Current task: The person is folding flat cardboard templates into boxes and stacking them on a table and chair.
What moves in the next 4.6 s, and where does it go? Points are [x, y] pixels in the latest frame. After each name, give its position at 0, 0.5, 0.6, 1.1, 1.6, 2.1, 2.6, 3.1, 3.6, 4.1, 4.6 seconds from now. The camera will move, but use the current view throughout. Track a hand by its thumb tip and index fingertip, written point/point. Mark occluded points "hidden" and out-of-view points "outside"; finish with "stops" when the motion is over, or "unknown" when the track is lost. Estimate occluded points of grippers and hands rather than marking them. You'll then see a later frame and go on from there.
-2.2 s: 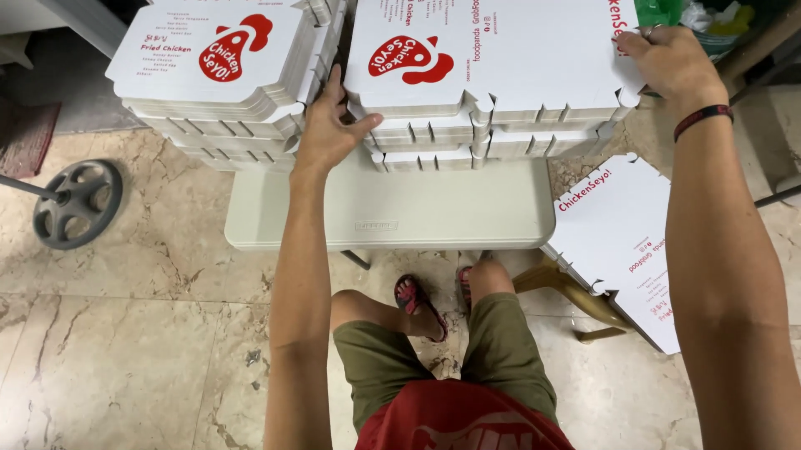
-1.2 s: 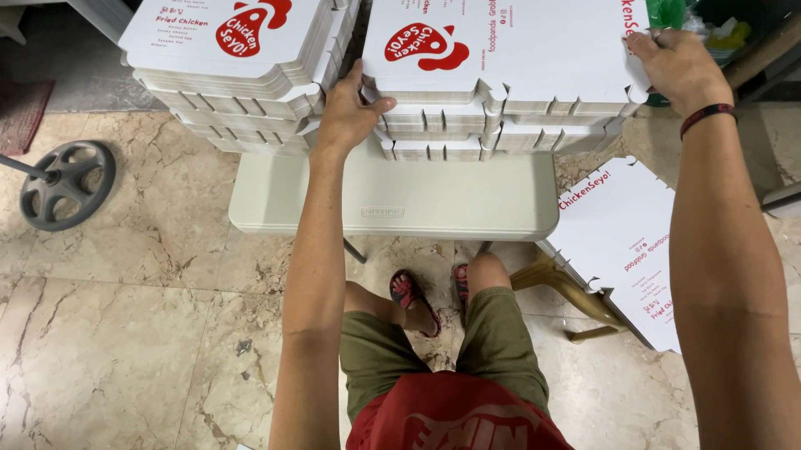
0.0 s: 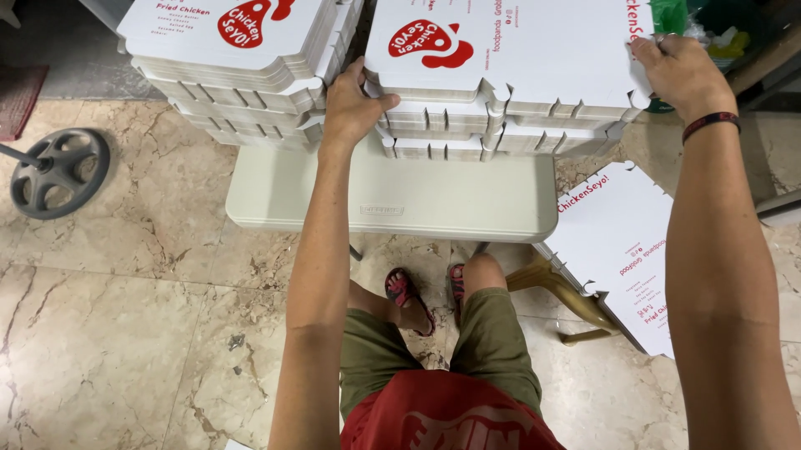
stack of flat white ChickenSeyo box templates: [506, 35] [510, 36] [512, 38] [514, 37] [506, 38] [503, 51] stops
thick bundle of flat white ChickenSeyo box templates: [626, 252] [626, 252] [626, 252] [626, 252] [626, 252] [626, 252] [626, 252] [654, 250] [662, 254] [736, 285] [761, 406]
left hand: [397, 100]/[365, 59] [397, 104]/[382, 70] [401, 106]/[381, 68] [402, 91]/[390, 62] [396, 94]/[364, 60] [397, 182]/[378, 149] [416, 333]/[418, 314] [407, 319]/[407, 301] [403, 317]/[402, 297] [551, 298]/[559, 306] [732, 367]/[708, 369]
right hand: [638, 42]/[642, 56] [633, 45]/[638, 56] [640, 38]/[647, 55] [630, 119]/[654, 115] [623, 119]/[650, 117] [681, 205]/[687, 207] [684, 308]/[697, 332] [688, 303]/[736, 324] [700, 309]/[711, 321] [747, 331]/[757, 335] outside

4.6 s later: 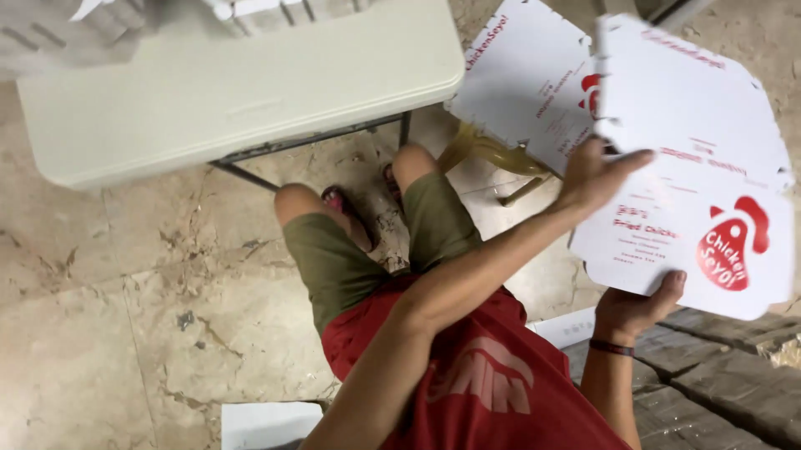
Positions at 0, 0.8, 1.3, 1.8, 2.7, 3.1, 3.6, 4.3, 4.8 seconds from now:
thick bundle of flat white ChickenSeyo box templates: [688, 169] [338, 274] [288, 287] [342, 132] outside [308, 136] [346, 262] [335, 261] [351, 272]
left hand: [651, 155]/[629, 167] [275, 280]/[333, 258] [176, 331]/[163, 260] [158, 202]/[76, 176] [125, 56]/[69, 32] [198, 232]/[183, 251] [264, 288]/[263, 274] [259, 299]/[269, 302] [254, 304]/[231, 290]
right hand: [675, 275]/[668, 237] [452, 272]/[447, 250] [409, 283]/[393, 270] [456, 129]/[474, 90] outside [433, 140]/[464, 181] [412, 195]/[432, 190] [316, 169]/[361, 174] [319, 216]/[347, 184]

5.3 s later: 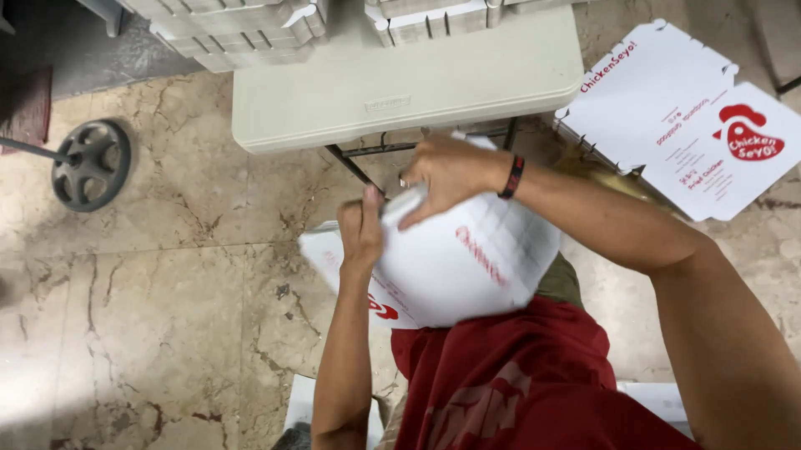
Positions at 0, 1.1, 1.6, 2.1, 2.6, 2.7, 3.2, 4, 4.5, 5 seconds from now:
thick bundle of flat white ChickenSeyo box templates: [432, 250] [425, 276] [434, 279] [427, 270] stops
left hand: [366, 185]/[385, 217] [336, 231]/[355, 257] [331, 241]/[352, 266] [335, 236]/[354, 264] [336, 236]/[353, 264] [336, 236]/[355, 264] [339, 234]/[357, 260] [343, 231]/[359, 260] [344, 232]/[347, 266] [345, 233]/[348, 267]
right hand: [400, 229]/[432, 193] [479, 253]/[485, 256] [482, 240]/[479, 226] [476, 263]/[453, 223] [472, 245]/[454, 215] [471, 234]/[455, 204] [470, 266]/[450, 222] [463, 225]/[443, 217] [469, 265]/[446, 219] [460, 232]/[451, 202]

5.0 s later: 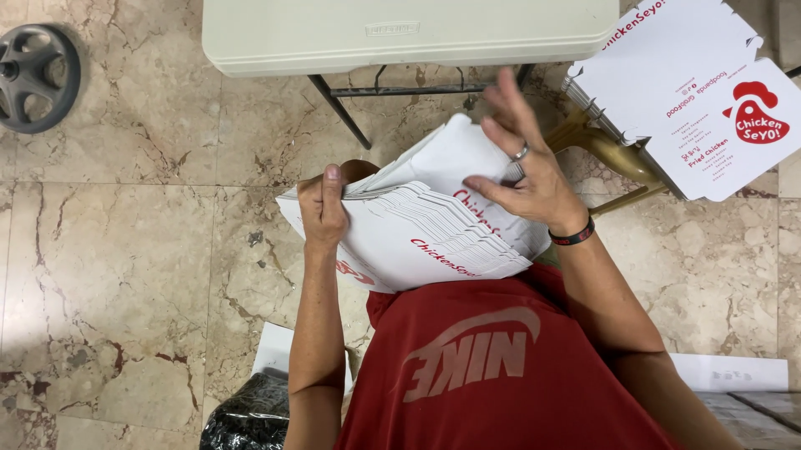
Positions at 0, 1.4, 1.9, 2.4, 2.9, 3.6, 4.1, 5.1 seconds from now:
thick bundle of flat white ChickenSeyo box templates: [419, 215] [415, 216] [415, 216] [411, 218] [407, 218] [412, 217] [405, 219] [444, 206]
left hand: [334, 171]/[335, 210] [338, 168]/[340, 208] [340, 168]/[340, 208] [341, 168]/[343, 206] [341, 168]/[342, 208] [339, 168]/[338, 206] [341, 166]/[341, 207] [453, 101]/[438, 137]
right hand: [465, 180]/[463, 142] [462, 182]/[433, 170] [454, 220]/[437, 172] [449, 181]/[436, 164] [443, 226]/[431, 172] [443, 214]/[433, 174] [441, 220]/[419, 183] [517, 174]/[501, 159]

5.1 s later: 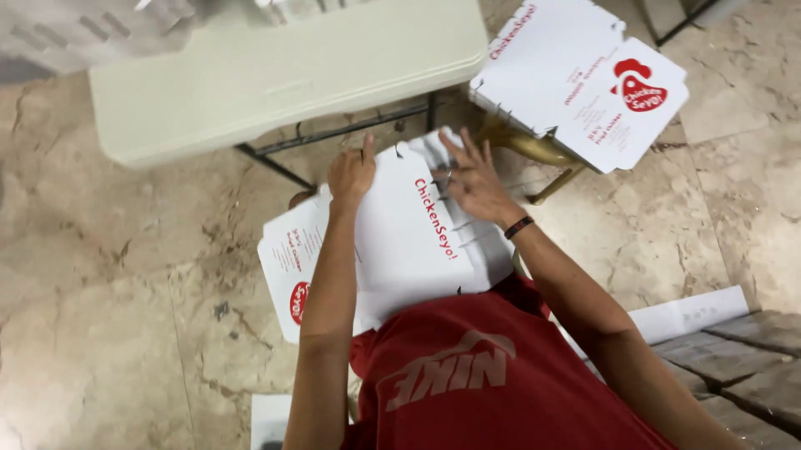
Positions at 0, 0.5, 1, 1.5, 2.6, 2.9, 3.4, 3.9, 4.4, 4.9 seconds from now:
thick bundle of flat white ChickenSeyo box templates: [388, 238] [432, 165] [432, 165] [394, 222] [400, 236] [390, 190] outside outside outside outside
thin bundle of flat white ChickenSeyo box templates: hidden [367, 247] outside [584, 77] [584, 69] stops
left hand: [368, 138]/[367, 172] [371, 187]/[353, 196] outside [357, 198]/[347, 182] [316, 228]/[302, 225] [268, 233]/[244, 213] [168, 4]/outside [191, 16]/outside [193, 31]/outside outside
right hand: [446, 191]/[428, 180] [458, 211]/[444, 207] [657, 146]/[650, 129] [642, 141]/[648, 131] [464, 176]/[484, 163] [513, 144]/[512, 121] outside outside outside outside

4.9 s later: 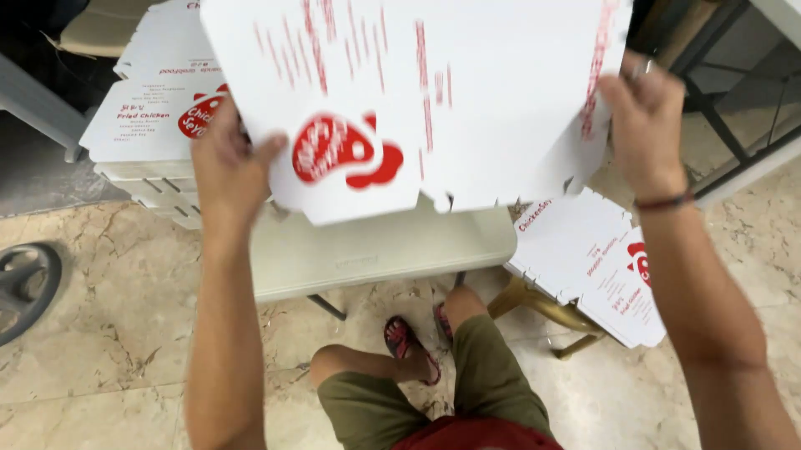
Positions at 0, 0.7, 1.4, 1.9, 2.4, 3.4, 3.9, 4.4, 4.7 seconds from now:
thick bundle of flat white ChickenSeyo box templates: [432, 87] [440, 83] [435, 86] [440, 90] [417, 93] [436, 91] [435, 80] [420, 107] [420, 107]
left hand: [286, 137]/[260, 78] [327, 88]/[318, 72] [352, 155]/[333, 128] [352, 159]/[333, 143] [349, 144]/[308, 106] [346, 147]/[323, 120] [345, 142]/[322, 121] [365, 245]/[356, 225] [410, 370]/[404, 359]
right hand: [600, 76]/[598, 65] [551, 52]/[549, 58] [552, 138]/[570, 136] [550, 141]/[574, 141] [628, 178]/[630, 178] [549, 126]/[564, 125] [551, 121]/[555, 121] [642, 228]/[654, 225] [649, 305]/[657, 322]

